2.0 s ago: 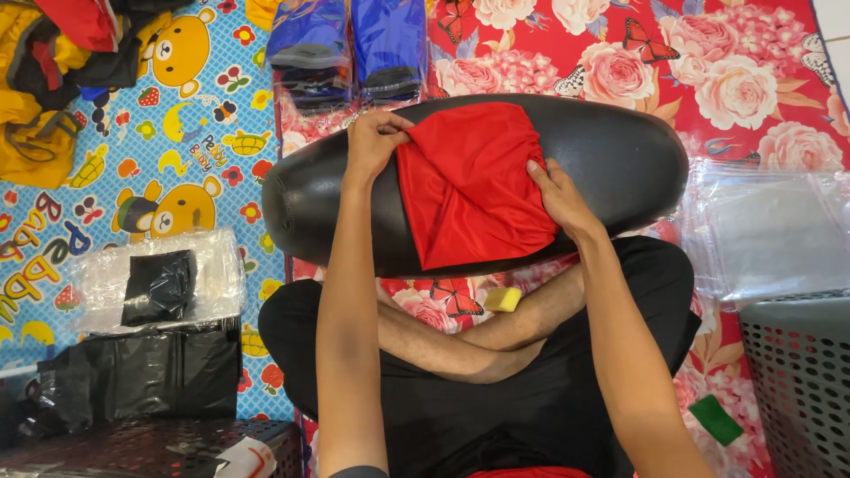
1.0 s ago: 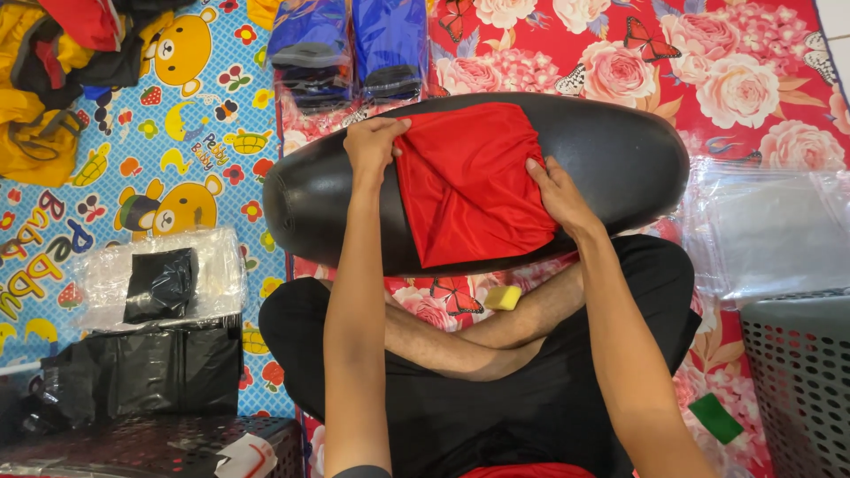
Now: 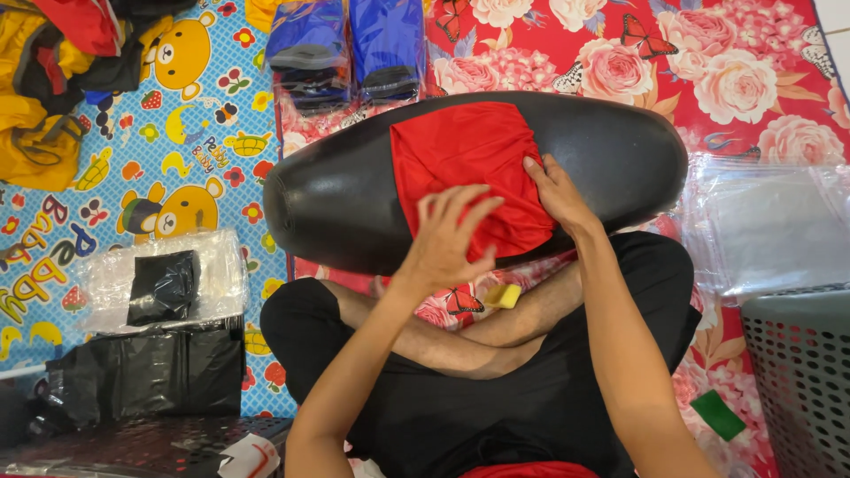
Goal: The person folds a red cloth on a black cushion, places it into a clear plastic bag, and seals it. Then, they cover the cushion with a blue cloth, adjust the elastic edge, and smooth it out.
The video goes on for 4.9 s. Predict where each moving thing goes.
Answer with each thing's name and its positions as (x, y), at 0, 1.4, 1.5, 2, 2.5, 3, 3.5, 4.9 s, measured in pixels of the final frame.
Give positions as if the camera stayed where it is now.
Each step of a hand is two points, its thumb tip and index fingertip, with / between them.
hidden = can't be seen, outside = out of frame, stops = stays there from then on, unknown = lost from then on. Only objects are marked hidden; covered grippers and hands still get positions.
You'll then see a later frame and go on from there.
red cloth with black elastic edge: (467, 170) (478, 196) (477, 197) (480, 176) (470, 171) stops
left hand: (489, 251)/(500, 196) (538, 250)/(547, 234) (538, 240)/(544, 223) (434, 250)/(427, 205) (403, 170)/(405, 177) (419, 155)/(417, 152) (412, 151)/(401, 143) (401, 163)/(401, 158)
right hand: (527, 157)/(543, 159) (540, 229)/(529, 192) (542, 227)/(533, 194) (533, 169)/(536, 151) (532, 160)/(538, 148) (532, 143)/(545, 140) (537, 130)/(551, 132) (532, 130)/(536, 152)

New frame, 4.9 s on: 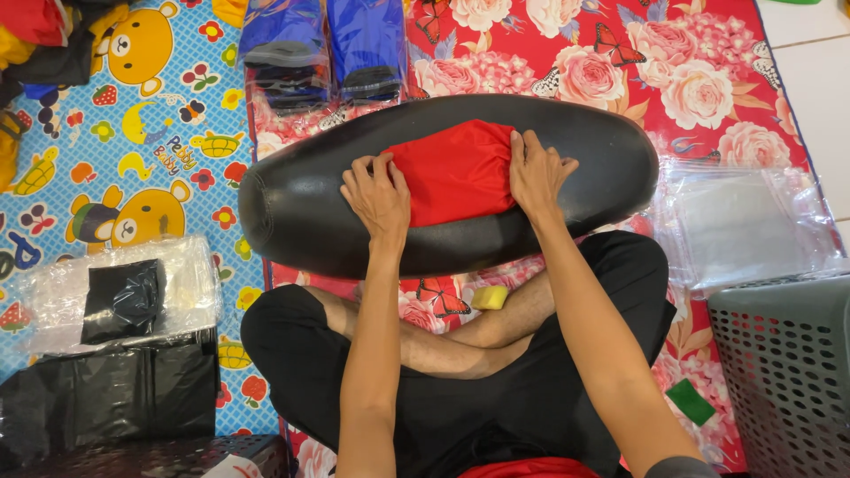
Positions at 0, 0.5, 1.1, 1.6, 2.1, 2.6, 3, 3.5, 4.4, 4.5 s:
red cloth with black elastic edge: (454, 173) (430, 178) (437, 180) (442, 180) (443, 174) (429, 167) (464, 171) (452, 176) stops
left hand: (387, 165)/(388, 161) (518, 135)/(509, 129) (530, 138)/(520, 140) (532, 140)/(517, 141) (530, 131)/(518, 135) (505, 158)/(503, 147) (497, 190)/(491, 145) (394, 150)/(379, 122) (541, 199)/(523, 141) (534, 206)/(521, 143)
right hand: (518, 134)/(520, 155) (515, 135)/(518, 160) (525, 164)/(527, 165) (533, 166)/(541, 166) (500, 178)/(509, 153) (498, 176)/(499, 160) (499, 178)/(497, 159) (502, 178)/(497, 162) (566, 166)/(557, 158) (549, 167)/(543, 164)

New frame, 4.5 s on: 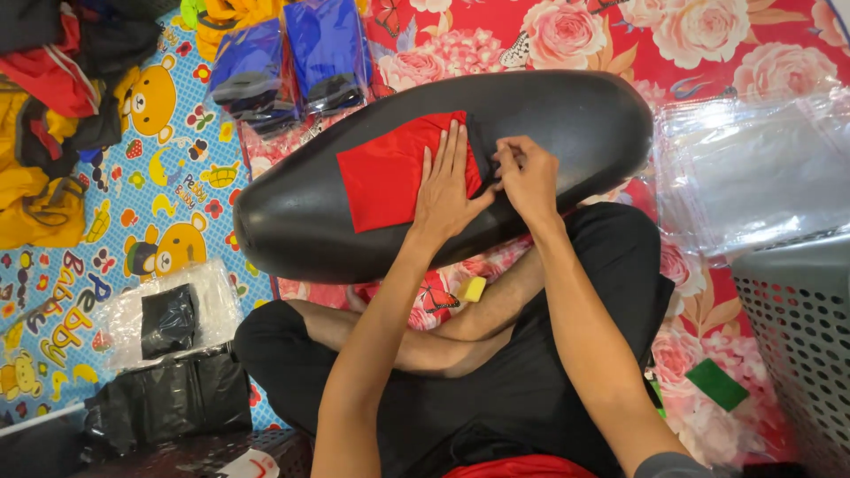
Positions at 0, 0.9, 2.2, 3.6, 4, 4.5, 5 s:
red cloth with black elastic edge: (405, 170) (407, 169) (404, 169) (428, 179) (479, 195) (577, 258) (589, 328)
left hand: (494, 190)/(466, 127) (481, 183)/(462, 127) (483, 188)/(465, 128) (383, 213)/(416, 203) (462, 207)/(449, 190) (517, 248)/(520, 213) (548, 256)/(551, 245)
right hand: (500, 147)/(495, 144) (486, 161)/(486, 155) (477, 167)/(481, 159) (477, 175)/(476, 159) (529, 229)/(536, 197) (629, 314)/(646, 292) (655, 394)/(667, 360)

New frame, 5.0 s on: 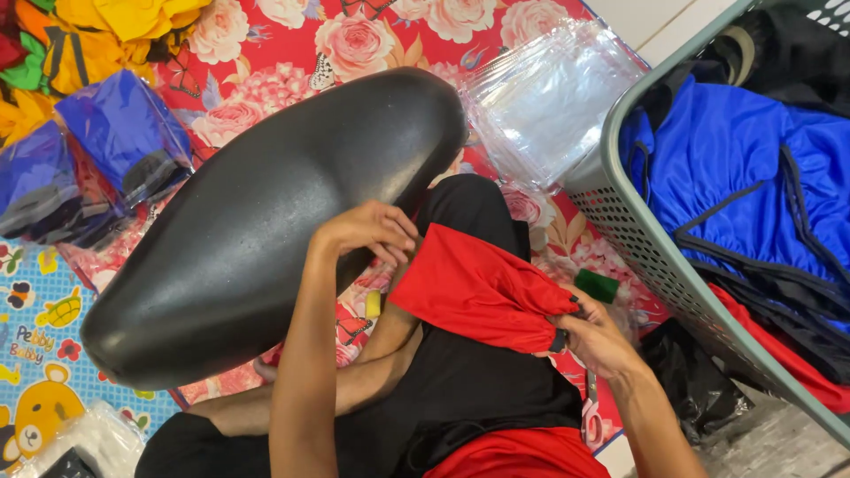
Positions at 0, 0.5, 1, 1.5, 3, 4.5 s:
red cloth with black elastic edge: (481, 292) (516, 355) (517, 352) (515, 350) (460, 340) (451, 320)
clear plastic bag: hidden (557, 96) (552, 100) (551, 87) (14, 253) (109, 266)
left hand: (413, 248)/(416, 236) (522, 163)/(548, 123) (519, 174)/(526, 177) (499, 96)/(501, 100) outside (78, 336)/(81, 341)
right hand: (551, 322)/(547, 289) (576, 363)/(559, 328) (579, 358)/(562, 324) (577, 360)/(564, 326) (529, 344)/(512, 310) (519, 331)/(503, 297)

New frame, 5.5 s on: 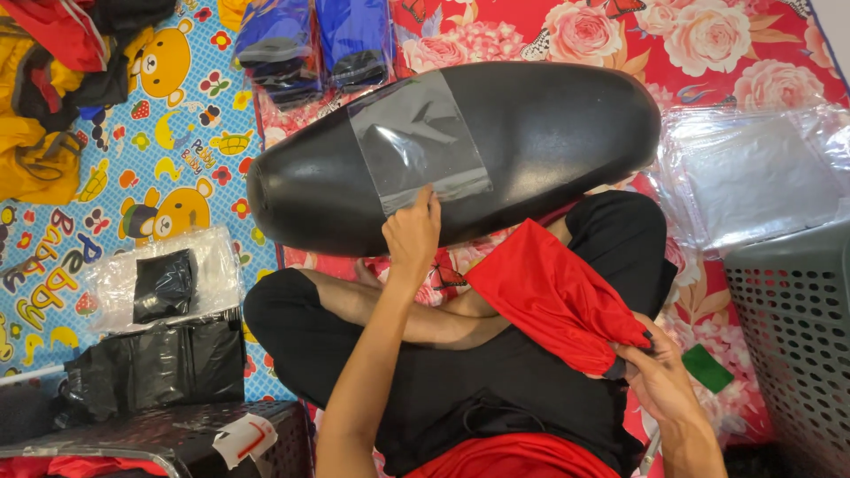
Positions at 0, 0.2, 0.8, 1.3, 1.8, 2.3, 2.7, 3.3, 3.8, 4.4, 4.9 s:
red cloth with black elastic edge: (555, 295) (541, 285) (509, 299) (515, 282) (517, 270) (518, 266) (520, 270) (504, 242) (517, 218) (518, 201) (520, 196)
left hand: (432, 198)/(427, 187) (415, 222)/(422, 221) (435, 201)/(441, 199) (442, 204)/(447, 198) (453, 202)/(453, 194) (442, 200)/(447, 194) (443, 199)/(455, 189) (441, 194)/(440, 186) (447, 202)/(445, 193) (424, 210)/(425, 205) (435, 215)/(426, 212)
right hand: (614, 345)/(617, 318) (595, 338)/(595, 303) (575, 343)/(553, 312) (577, 315)/(574, 290) (573, 311)/(568, 281) (585, 294)/(580, 268) (587, 300)/(583, 274) (560, 267)/(551, 240) (578, 257)/(573, 236) (574, 245)/(580, 232) (576, 240)/(586, 244)

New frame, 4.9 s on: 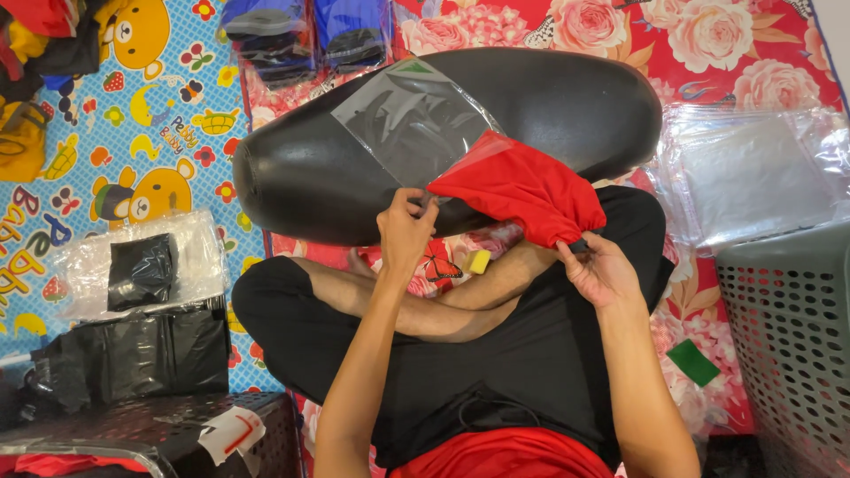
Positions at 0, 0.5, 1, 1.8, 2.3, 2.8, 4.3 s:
red cloth with black elastic edge: (521, 187) (509, 193) (514, 193) (504, 191) (476, 188) (479, 195) (471, 173)
clear plastic bag: (416, 126) (416, 124) (415, 129) (405, 132) (390, 150) (393, 146) (449, 149)
left hand: (435, 203)/(425, 201) (425, 197)/(417, 198) (430, 206)/(430, 208) (427, 210)/(423, 215) (438, 223)/(433, 227) (469, 203)/(453, 165) (515, 200)/(514, 202)
right hand: (575, 234)/(585, 237) (564, 245)/(569, 226) (567, 250)/(571, 225) (556, 247)/(560, 223) (527, 230)/(528, 208) (518, 234)/(517, 204) (523, 233)/(526, 203)

